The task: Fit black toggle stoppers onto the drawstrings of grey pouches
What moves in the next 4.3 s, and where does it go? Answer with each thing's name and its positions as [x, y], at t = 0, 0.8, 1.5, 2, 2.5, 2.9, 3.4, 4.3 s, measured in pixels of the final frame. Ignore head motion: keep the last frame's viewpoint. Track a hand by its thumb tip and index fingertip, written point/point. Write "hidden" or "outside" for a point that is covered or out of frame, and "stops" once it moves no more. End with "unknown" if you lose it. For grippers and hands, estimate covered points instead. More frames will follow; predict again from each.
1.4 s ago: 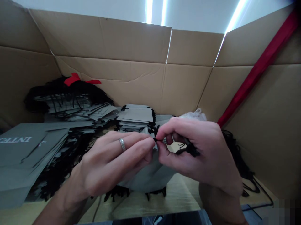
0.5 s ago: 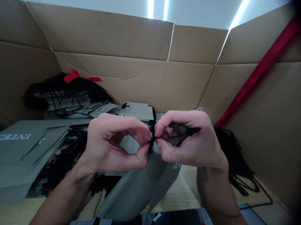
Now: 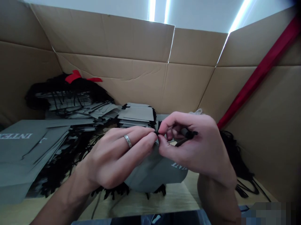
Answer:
grey drawstring pouch: [148, 172] [133, 186] [145, 174] [136, 177] [140, 167] [138, 173] [145, 167] [149, 163]
grey drawstring pouch with white lettering: [176, 172] [162, 174] [172, 170] [165, 167] [171, 162] [173, 170] [177, 174] [177, 161]
left hand: [148, 144]/[151, 143] [148, 143]/[151, 141] [146, 148]/[163, 145] [151, 140]/[154, 138] [164, 141]/[158, 126] [163, 143]/[161, 125] [164, 139]/[156, 126] [156, 131]/[159, 125]
right hand: [161, 139]/[162, 139] [162, 142]/[161, 141] [165, 139]/[166, 137] [164, 139]/[165, 139] [163, 131]/[165, 130] [160, 127]/[161, 129] [159, 130]/[160, 117] [166, 129]/[165, 128]

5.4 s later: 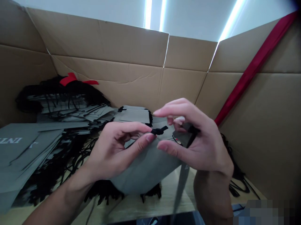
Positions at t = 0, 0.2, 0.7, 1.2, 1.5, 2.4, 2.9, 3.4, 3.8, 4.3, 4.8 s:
grey drawstring pouch: [143, 169] [141, 177] [140, 185] [147, 177] [150, 170] [148, 169] [142, 175] [144, 168] [147, 172] [144, 175] [130, 192]
grey drawstring pouch with white lettering: [182, 178] [174, 175] [183, 179] [176, 178] [179, 173] [180, 175] [181, 177] [174, 164] [172, 167] [170, 169] [168, 178]
left hand: [154, 138]/[156, 138] [157, 148]/[160, 147] [153, 148]/[151, 156] [155, 148]/[153, 161] [154, 146]/[160, 149] [153, 143]/[161, 135] [152, 146]/[160, 139] [151, 139]/[153, 132] [148, 141]/[157, 138] [148, 143]/[156, 142] [151, 145]/[150, 148]
right hand: [156, 144]/[155, 122] [151, 151]/[154, 142] [155, 159]/[159, 144] [151, 161]/[155, 152] [156, 148]/[159, 136] [162, 132]/[163, 134] [163, 133]/[165, 136] [161, 134]/[164, 132] [161, 136]/[161, 137] [161, 139]/[160, 141] [161, 147]/[160, 147]

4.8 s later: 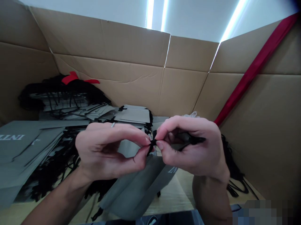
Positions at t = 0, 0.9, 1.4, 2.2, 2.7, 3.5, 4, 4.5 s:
grey drawstring pouch: [131, 187] [147, 174] [139, 185] [146, 178] [143, 175] [133, 187] [138, 189] [143, 176]
grey drawstring pouch with white lettering: [167, 175] [181, 184] [178, 178] [177, 172] [175, 172] [171, 172] [177, 175] [170, 173]
left hand: [151, 143]/[150, 146] [154, 146]/[160, 148] [150, 152]/[153, 156] [154, 143]/[158, 141] [153, 142]/[157, 145] [156, 145]/[155, 155] [157, 153]/[153, 167] [152, 143]/[154, 150]
right hand: [160, 145]/[160, 145] [152, 157]/[153, 136] [151, 163]/[160, 148] [161, 136]/[161, 130] [156, 140]/[162, 132] [149, 157]/[153, 144] [149, 156]/[161, 148] [152, 140]/[162, 134]

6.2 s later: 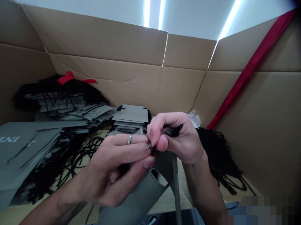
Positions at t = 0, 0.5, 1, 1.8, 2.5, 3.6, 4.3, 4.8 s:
grey drawstring pouch: [136, 197] [137, 185] [144, 175] [142, 167] [134, 171] [137, 181] [126, 193] [128, 192]
grey drawstring pouch with white lettering: [174, 178] [169, 174] [185, 169] [165, 157] hidden [165, 172] [169, 173] [162, 169]
left hand: [154, 158]/[147, 175] [150, 144]/[148, 156] [149, 140]/[147, 152] [149, 132]/[150, 136] [140, 128]/[138, 144] [150, 137]/[147, 152] [150, 150]/[142, 161] [151, 142]/[149, 158]
right hand: [154, 162]/[153, 145] [149, 134]/[158, 131] [154, 138]/[158, 127] [156, 126]/[148, 130] [147, 126]/[144, 131] [148, 133]/[153, 125] [151, 137]/[158, 135] [142, 157]/[148, 142]

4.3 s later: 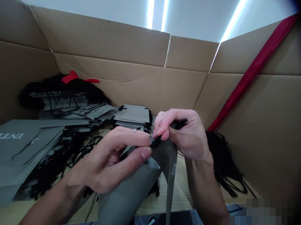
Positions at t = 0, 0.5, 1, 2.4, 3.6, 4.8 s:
grey drawstring pouch: [128, 191] [130, 189] [131, 195] [137, 160] [145, 133] [144, 149]
grey drawstring pouch with white lettering: [170, 172] [164, 168] [172, 175] hidden [176, 185] [160, 163]
left hand: [151, 150]/[143, 161] [153, 142]/[150, 157] [150, 149]/[150, 160] [146, 126]/[147, 133] [131, 103]/[130, 103] [145, 134]/[149, 131]
right hand: [153, 137]/[159, 135] [144, 155]/[150, 141] [151, 156]/[153, 142] [152, 120]/[148, 126] [156, 164]/[142, 128] [153, 123]/[153, 120]

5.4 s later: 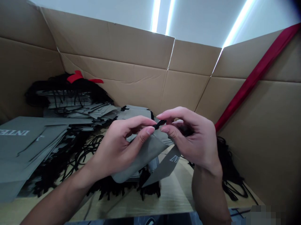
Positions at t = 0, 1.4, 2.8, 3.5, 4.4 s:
grey drawstring pouch: [143, 155] [139, 162] [144, 176] [138, 175] [139, 168]
grey drawstring pouch with white lettering: [166, 166] [163, 162] [159, 174] [156, 161] [153, 168]
left hand: [154, 129]/[159, 130] [149, 133]/[158, 133] [149, 145]/[151, 149] [151, 140]/[153, 136] [149, 142]/[148, 144]
right hand: [159, 126]/[158, 119] [164, 131]/[161, 130] [160, 142]/[157, 145] [159, 134]/[158, 136] [159, 138]/[156, 143]

